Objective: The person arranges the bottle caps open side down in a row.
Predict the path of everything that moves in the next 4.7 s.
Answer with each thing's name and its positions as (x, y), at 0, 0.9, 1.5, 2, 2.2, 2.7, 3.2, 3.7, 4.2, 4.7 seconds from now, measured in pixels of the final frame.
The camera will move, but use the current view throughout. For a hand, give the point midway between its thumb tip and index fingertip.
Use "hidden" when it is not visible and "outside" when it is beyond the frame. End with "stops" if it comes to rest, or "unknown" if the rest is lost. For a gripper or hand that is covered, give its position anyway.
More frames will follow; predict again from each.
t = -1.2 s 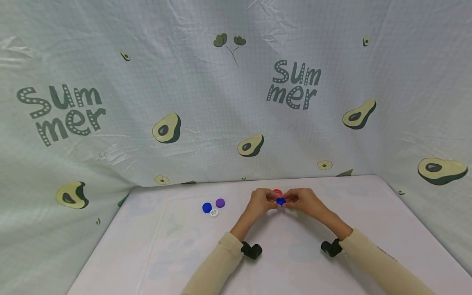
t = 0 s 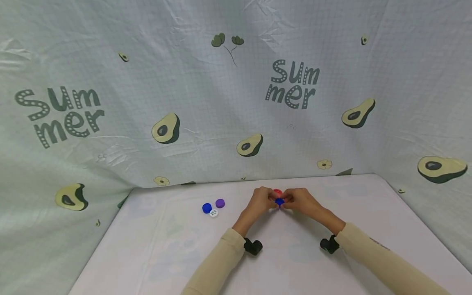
white printed bottle cap: (214, 213) (214, 213) (214, 213) (214, 213) (214, 213) (214, 213) (214, 213) (216, 210) (221, 209) (227, 209)
left hand: (275, 203) (255, 204) (205, 214) (202, 218) (204, 216) (207, 216) (209, 216) (211, 213) (217, 210) (223, 211)
right hand: (279, 203) (264, 200) (237, 206) (219, 212) (216, 212) (214, 214) (213, 215) (215, 211) (221, 209) (226, 211)

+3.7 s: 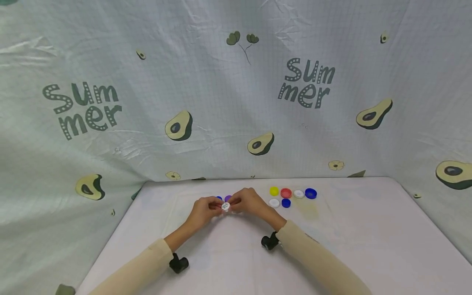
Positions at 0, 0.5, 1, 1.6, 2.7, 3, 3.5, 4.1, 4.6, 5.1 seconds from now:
white printed bottle cap: (226, 206) (231, 205) (237, 206) (247, 207) (268, 209) (271, 208) (272, 202) (274, 198) (277, 197) (286, 196)
left hand: (220, 209) (227, 207) (233, 207) (243, 208) (264, 210) (267, 209) (265, 202) (270, 200) (273, 198) (282, 198)
right hand: (225, 208) (231, 206) (236, 207) (246, 208) (267, 210) (270, 210) (272, 202) (273, 201) (277, 199) (285, 199)

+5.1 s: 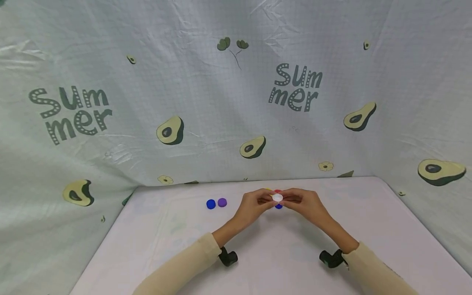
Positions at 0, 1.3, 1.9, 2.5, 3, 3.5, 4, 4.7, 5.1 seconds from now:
white printed bottle cap: (277, 197) (290, 201) stops
left hand: (274, 199) (285, 202) stops
right hand: (277, 200) (290, 204) stops

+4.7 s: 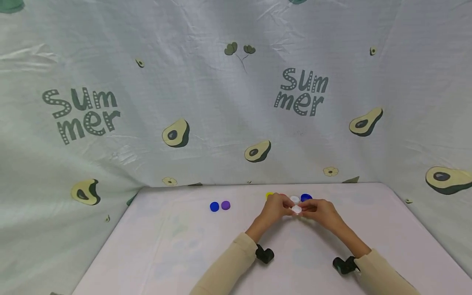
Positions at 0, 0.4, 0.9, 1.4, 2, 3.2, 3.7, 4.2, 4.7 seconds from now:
left hand: (291, 210) (291, 210) (291, 210) (287, 207) (265, 206) (218, 204) (221, 206) stops
right hand: (296, 210) (297, 210) (295, 211) (294, 211) (278, 208) (230, 202) (227, 202) (225, 207) (226, 206)

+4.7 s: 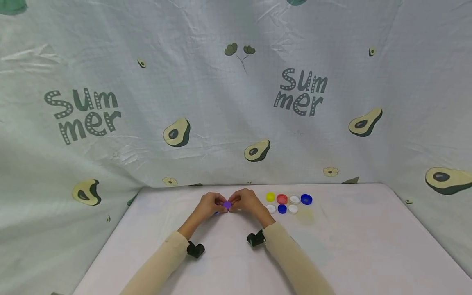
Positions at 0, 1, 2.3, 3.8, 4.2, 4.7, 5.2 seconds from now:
purple bottle cap: (227, 205) (232, 202) (246, 204) (257, 195) (265, 192) (270, 188) (275, 189)
left hand: (224, 207) (229, 203) (242, 205) (252, 195) (259, 191) (266, 191) (270, 190)
right hand: (226, 206) (231, 203) (244, 205) (256, 197) (264, 191) (269, 189) (274, 191)

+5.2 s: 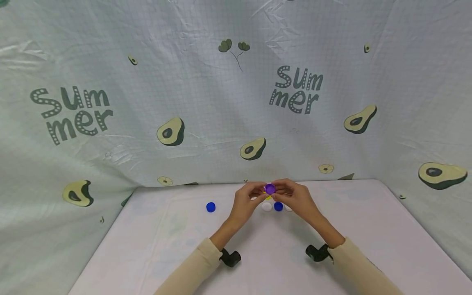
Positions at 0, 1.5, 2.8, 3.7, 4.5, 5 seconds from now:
purple bottle cap: (270, 188) (299, 196) (306, 203) stops
left hand: (264, 190) (293, 197) (302, 204) stops
right hand: (269, 191) (297, 199) (306, 206) stops

